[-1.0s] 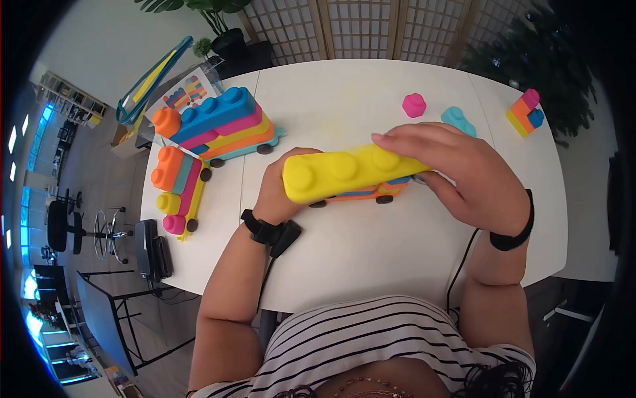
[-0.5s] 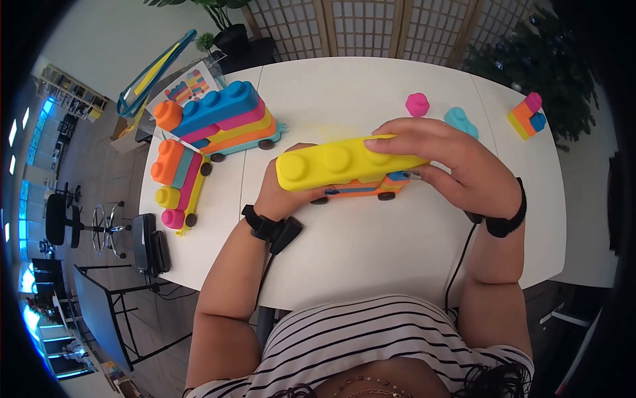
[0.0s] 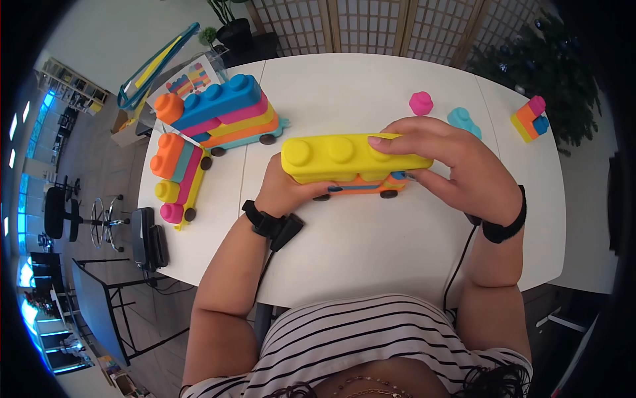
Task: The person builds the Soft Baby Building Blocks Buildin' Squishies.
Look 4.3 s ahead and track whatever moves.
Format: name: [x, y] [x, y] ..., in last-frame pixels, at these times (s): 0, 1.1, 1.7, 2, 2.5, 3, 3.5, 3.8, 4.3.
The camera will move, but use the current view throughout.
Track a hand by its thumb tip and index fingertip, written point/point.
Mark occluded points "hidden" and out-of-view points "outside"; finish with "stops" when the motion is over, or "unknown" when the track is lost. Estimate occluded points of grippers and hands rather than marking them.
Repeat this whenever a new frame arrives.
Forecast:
long yellow four-stud block: [354, 156] [361, 166] [361, 166] [361, 166] [361, 166] [358, 159] [379, 102] stops
light blue two-stud block: [464, 122] [414, 102] [362, 146] [362, 146] [362, 146] [364, 131] [381, 76] stops
pink single-stud block: [421, 102] [421, 102] [421, 102] [422, 102] [430, 146] [424, 136] [433, 93] stops
block train car with orange wheeled base: [358, 184] [359, 185] [362, 186] [362, 186] [360, 187] [359, 175] [376, 125] stops
block train car with teal base and blue top: [225, 115] [225, 115] [225, 115] [225, 115] [225, 115] [225, 115] [238, 115] [253, 115] [270, 111]
left hand: [335, 182]/[328, 147] [336, 183]/[328, 149] [339, 183]/[328, 146] [338, 184]/[328, 147] [334, 185]/[326, 147] [328, 174]/[315, 133] [245, 111]/[231, 78] [258, 105]/[242, 74] [281, 102]/[263, 68]
right hand: [421, 166]/[376, 138] [430, 130]/[418, 68] [424, 99]/[398, 61] [420, 107]/[412, 87] [424, 171]/[417, 123] [414, 158]/[399, 107] [422, 109]/[417, 64] stops

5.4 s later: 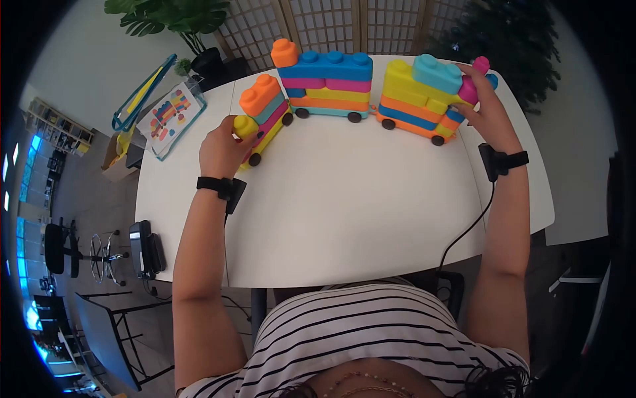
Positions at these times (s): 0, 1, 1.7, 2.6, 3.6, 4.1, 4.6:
left hand: [256, 132]/[238, 119] [194, 167]/[173, 154] [193, 179]/[171, 171] [199, 179]/[177, 168] unknown
right hand: [455, 104]/[456, 65] [485, 145]/[491, 116] [482, 139]/[482, 121] unknown

